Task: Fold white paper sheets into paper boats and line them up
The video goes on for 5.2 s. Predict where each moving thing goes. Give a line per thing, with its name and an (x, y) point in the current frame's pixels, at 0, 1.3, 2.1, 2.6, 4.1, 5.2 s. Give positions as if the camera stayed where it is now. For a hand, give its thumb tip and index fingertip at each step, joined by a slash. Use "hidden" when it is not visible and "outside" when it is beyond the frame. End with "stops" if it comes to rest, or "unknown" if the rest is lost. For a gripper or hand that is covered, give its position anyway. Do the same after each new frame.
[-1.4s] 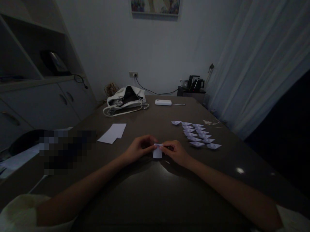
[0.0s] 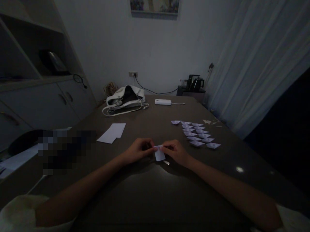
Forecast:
left hand: (158, 149)/(154, 151) (156, 146)/(152, 148) (155, 146)/(150, 147) (155, 142)/(153, 150) (160, 159)/(155, 166) (160, 150)/(154, 163)
right hand: (160, 148)/(163, 155) (160, 147)/(162, 154) (160, 147)/(160, 153) (162, 143)/(166, 152) (157, 154)/(160, 154) (161, 140)/(162, 149)

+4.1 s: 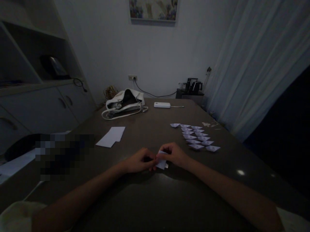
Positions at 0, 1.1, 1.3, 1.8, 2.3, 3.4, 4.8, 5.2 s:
folded white paper sheet: (162, 160) (160, 154) (159, 151) (155, 157) (153, 152) (156, 148) (155, 152) (155, 153)
left hand: (160, 163)/(155, 170) (160, 154)/(153, 167) (158, 151)/(151, 165) (155, 150)/(151, 161) (153, 144)/(148, 156) (153, 143)/(147, 153) (152, 146)/(156, 146) (155, 149)/(156, 148)
right hand: (156, 158)/(159, 158) (160, 144)/(161, 153) (160, 144)/(162, 154) (158, 149)/(163, 159) (156, 155)/(160, 162) (158, 156)/(160, 161) (160, 150)/(160, 145) (158, 150)/(160, 147)

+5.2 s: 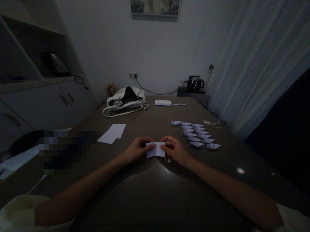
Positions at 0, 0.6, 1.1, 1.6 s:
left hand: (156, 145)/(157, 145) (156, 145)/(153, 143) (153, 140)/(155, 143) (157, 148)/(155, 152)

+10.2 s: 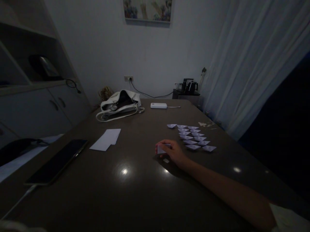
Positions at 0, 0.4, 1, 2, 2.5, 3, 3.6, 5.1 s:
folded white paper sheet: (162, 149) (160, 149) (157, 148) (156, 153) (157, 151) (154, 153) (155, 155) (156, 157)
right hand: (158, 143)/(156, 146) (158, 144)/(159, 147) (158, 143)/(160, 150) (155, 152)/(156, 147) (159, 146)/(158, 144) (161, 148)/(158, 148) (162, 152)/(155, 152) (161, 153)/(156, 153)

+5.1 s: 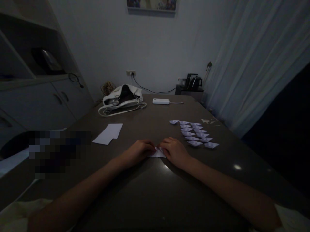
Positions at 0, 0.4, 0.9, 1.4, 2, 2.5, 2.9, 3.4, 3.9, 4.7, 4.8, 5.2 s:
left hand: (153, 151)/(157, 154) (153, 152)/(157, 154) (152, 151)/(157, 153) (153, 152)/(156, 154) (153, 152)/(156, 154) (152, 152)/(156, 154) (154, 146)/(156, 146) (155, 147)/(155, 145) (151, 151)/(150, 151) (154, 157)/(160, 157) stops
right hand: (163, 148)/(157, 148) (163, 149)/(156, 148) (163, 147)/(159, 148) (163, 147)/(158, 148) (162, 148)/(158, 148) (163, 148)/(158, 148) (164, 148)/(157, 149) (164, 148)/(158, 150) (164, 148)/(157, 149) (163, 148)/(165, 147) (163, 149)/(164, 148) (164, 154)/(162, 155)

